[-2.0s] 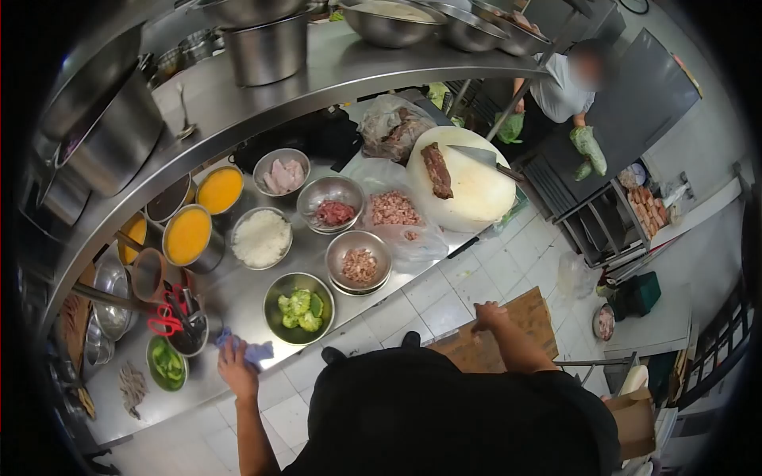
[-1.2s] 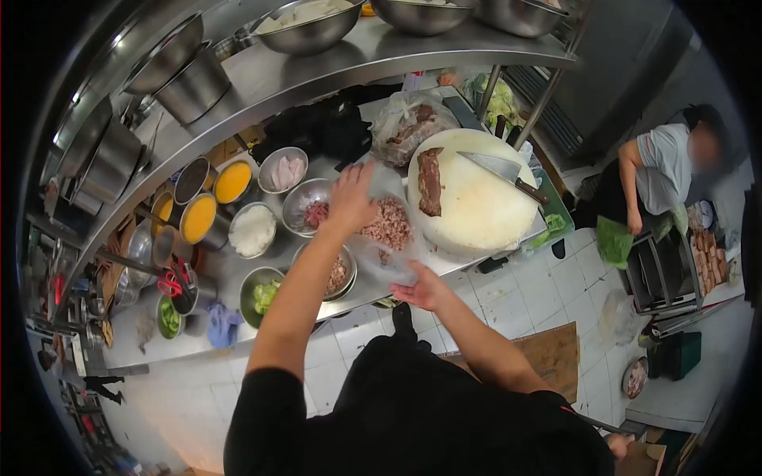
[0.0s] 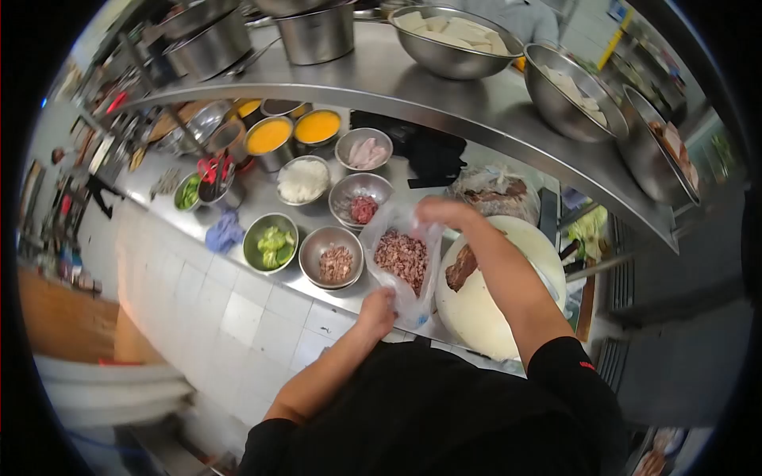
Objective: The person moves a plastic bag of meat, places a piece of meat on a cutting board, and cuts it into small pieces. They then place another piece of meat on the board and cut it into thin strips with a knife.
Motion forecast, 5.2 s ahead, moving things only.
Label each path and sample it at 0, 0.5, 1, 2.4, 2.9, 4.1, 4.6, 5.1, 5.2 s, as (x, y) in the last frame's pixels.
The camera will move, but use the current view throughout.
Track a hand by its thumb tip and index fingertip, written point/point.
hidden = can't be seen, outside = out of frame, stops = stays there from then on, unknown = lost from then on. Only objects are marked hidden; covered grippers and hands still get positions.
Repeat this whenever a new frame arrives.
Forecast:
large kitchen knife: hidden hidden hidden (570, 316) (581, 330) (555, 313) (575, 327) (539, 306) (551, 308)
left hand: (392, 290)/(398, 283) (385, 285)/(376, 284) (362, 284)/(373, 274) (524, 310)/(532, 301) (519, 309)/(528, 302) stops
right hand: (420, 217)/(415, 221) (428, 217)/(428, 201) (455, 199)/(449, 201) (568, 343)/(571, 325) (578, 384)/(577, 342) (555, 339)/(555, 307) (577, 360)/(581, 352) (542, 336)/(550, 334) (554, 329)/(562, 326)

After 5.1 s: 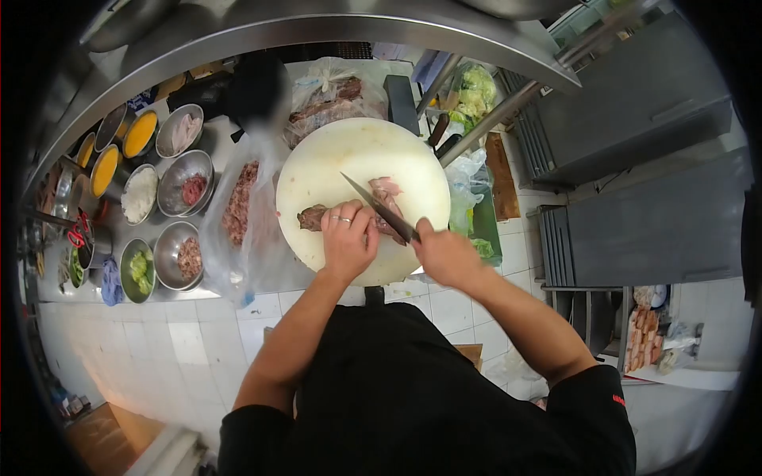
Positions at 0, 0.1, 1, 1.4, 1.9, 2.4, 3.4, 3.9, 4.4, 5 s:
large kitchen knife: (386, 212) (397, 209) (393, 211) (393, 225) (393, 230) (388, 228) (367, 207) (355, 210) (366, 217) (358, 212)
long piece of reddish-brown meat: (348, 221) (346, 222) (340, 221) (337, 220) (336, 222) (334, 219) (326, 222) stops
left hand: (371, 219)/(372, 208) (369, 221)/(370, 210) (362, 221)/(363, 209) (360, 220)/(361, 210) (351, 222)/(352, 213) (348, 223)/(351, 212) (343, 225)/(345, 214) (341, 222)/(343, 211) (341, 223)/(341, 213) (341, 229)/(342, 216)
right hand: (419, 244)/(431, 236) (426, 231)/(439, 223) (426, 231)/(441, 222) (419, 237)/(433, 228) (441, 257)/(445, 242) (415, 244)/(421, 232) (397, 222)/(406, 206) (384, 232)/(398, 219) (402, 234)/(416, 217) (389, 221)/(396, 205)

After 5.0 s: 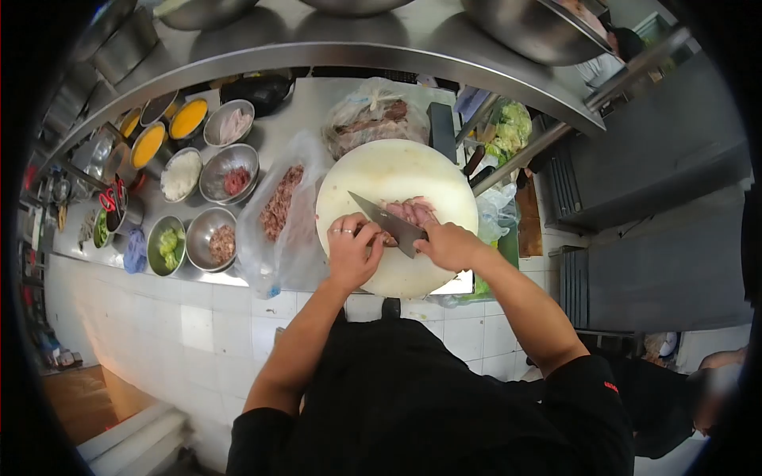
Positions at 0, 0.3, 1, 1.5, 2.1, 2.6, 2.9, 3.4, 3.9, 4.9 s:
large kitchen knife: (393, 226) (416, 236) (455, 233) (460, 226) (443, 226) (431, 229) (447, 236) (423, 237) (436, 247) (417, 240)
long piece of reddish-brown meat: (361, 234) (347, 210) (357, 185) stops
pile of pink meat slices: (412, 213) (412, 213) (432, 236) (430, 246) (432, 245) (426, 244) (423, 257) (423, 259) (424, 261) (420, 256)
left hand: (376, 239)/(379, 227) (353, 218)/(348, 201) (448, 243)/(436, 200) (433, 238)/(433, 213) (433, 235)/(432, 225) (430, 246)/(427, 235) (419, 245)/(412, 233) (420, 250)/(419, 240) (416, 251)/(417, 243) (406, 256)/(408, 246)
right hand: (421, 238)/(429, 225) (438, 255)/(439, 265) (479, 267)/(484, 259) (481, 251)/(491, 244) (478, 248)/(482, 241) (461, 263)/(465, 253) (475, 261)/(482, 251) (455, 255)/(464, 247) (470, 267)/(472, 259) (454, 252)/(456, 243)

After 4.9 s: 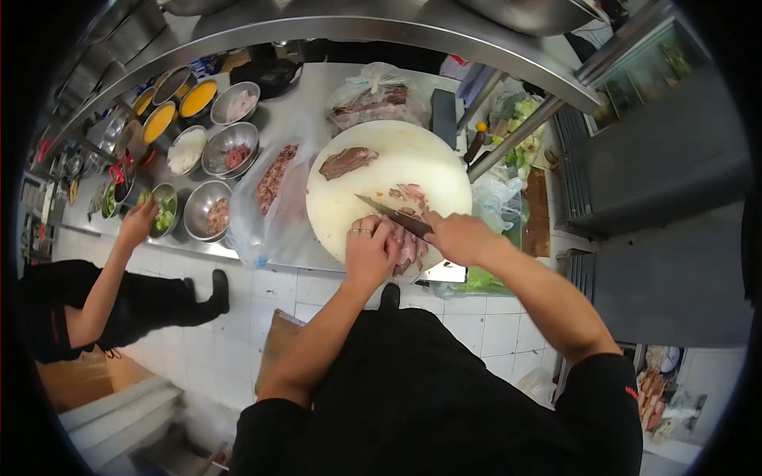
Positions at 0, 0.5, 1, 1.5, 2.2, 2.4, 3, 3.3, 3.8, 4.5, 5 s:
large kitchen knife: (400, 218) (404, 215) (416, 235) (405, 231) (400, 218) (417, 242) (390, 229) (407, 241) (406, 245) (404, 229) (405, 229)
pile of pink meat slices: (405, 236) (405, 232) (405, 228) (403, 225) (402, 225) (402, 222) (399, 221) (401, 220) (398, 221) (394, 210) (394, 210)
left hand: (388, 234)/(391, 224) (388, 233)/(390, 223) (388, 233)/(388, 223) (386, 232)/(386, 223) (388, 239)/(386, 225) (385, 240)/(383, 225) (384, 238)/(383, 228) (379, 240)/(378, 229) (377, 242)/(375, 233) (388, 251)/(377, 232) (385, 244)/(381, 233)
right hand: (437, 233)/(441, 224) (436, 234)/(449, 225) (450, 252)/(461, 244) (438, 260)/(452, 250) (430, 236)/(442, 227) (449, 262)/(457, 252) (428, 255)/(438, 247) (442, 262)/(455, 250) (444, 266)/(448, 256) (439, 250)/(448, 241) (435, 243)/(442, 234)

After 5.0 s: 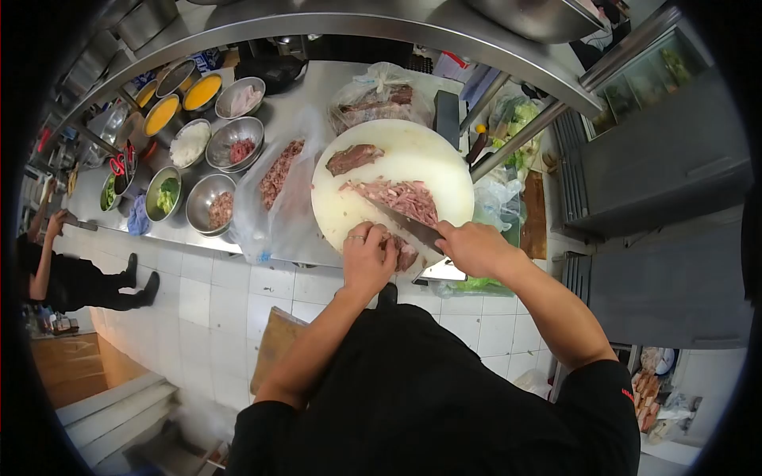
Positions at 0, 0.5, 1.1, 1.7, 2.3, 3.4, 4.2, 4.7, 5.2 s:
large kitchen knife: (411, 225) (413, 229) (391, 228) (386, 225) (378, 225) (464, 190) (463, 189) (482, 196) (458, 197)
pile of pink meat slices: (401, 206) (401, 206) (401, 206) (401, 206) (401, 206) (407, 212) (453, 229) (426, 213) (417, 216)
left hand: (390, 240)/(386, 229) (398, 252)/(390, 228) (381, 241)/(380, 233) (375, 240)/(375, 234) (370, 242)/(371, 235) (411, 246)/(384, 174) (452, 236)/(430, 188) (441, 203)/(426, 176) (443, 218)/(440, 197)
right hand: (440, 240)/(447, 231) (444, 250)/(453, 241) (433, 254)/(431, 246) (426, 242)/(424, 234) (414, 241)/(414, 235) (482, 222)/(489, 212) (493, 208)/(478, 190) (510, 233)/(505, 213) (485, 226)/(487, 217)

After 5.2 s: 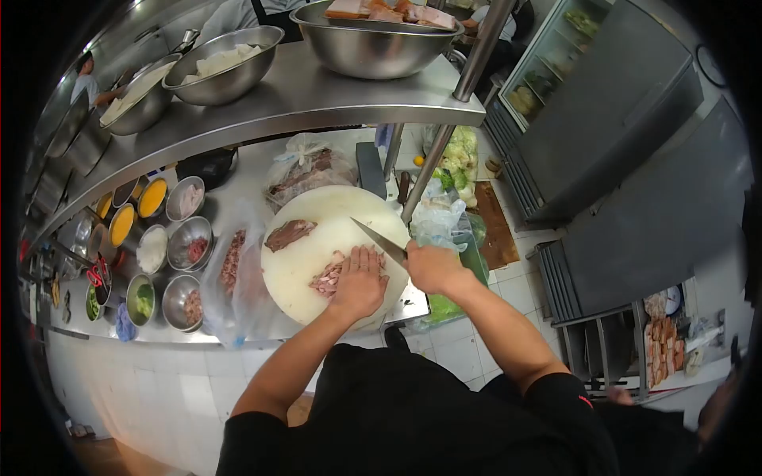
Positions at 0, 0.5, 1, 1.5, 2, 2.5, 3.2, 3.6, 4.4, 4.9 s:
large kitchen knife: (386, 244) (374, 255) (368, 245) (365, 253) (369, 264) (368, 254) (368, 270) (358, 262) (361, 260) (353, 268)
left hand: (379, 267)/(371, 248) (369, 260)/(368, 257) (366, 263)/(365, 259) (364, 264)/(362, 261) (356, 265)/(355, 260) (356, 267)/(355, 261) (353, 268)/(351, 265) (352, 267)/(349, 264) (352, 275)/(345, 264) (345, 273)/(344, 270)
right hand: (417, 262)/(419, 253) (406, 274)/(410, 266) (401, 259)/(402, 252) (393, 270)/(401, 263) (404, 281)/(406, 275) (401, 269)/(402, 262) (395, 286)/(401, 277) (389, 277)/(396, 271) (395, 276)/(396, 268) (380, 286)/(389, 278)

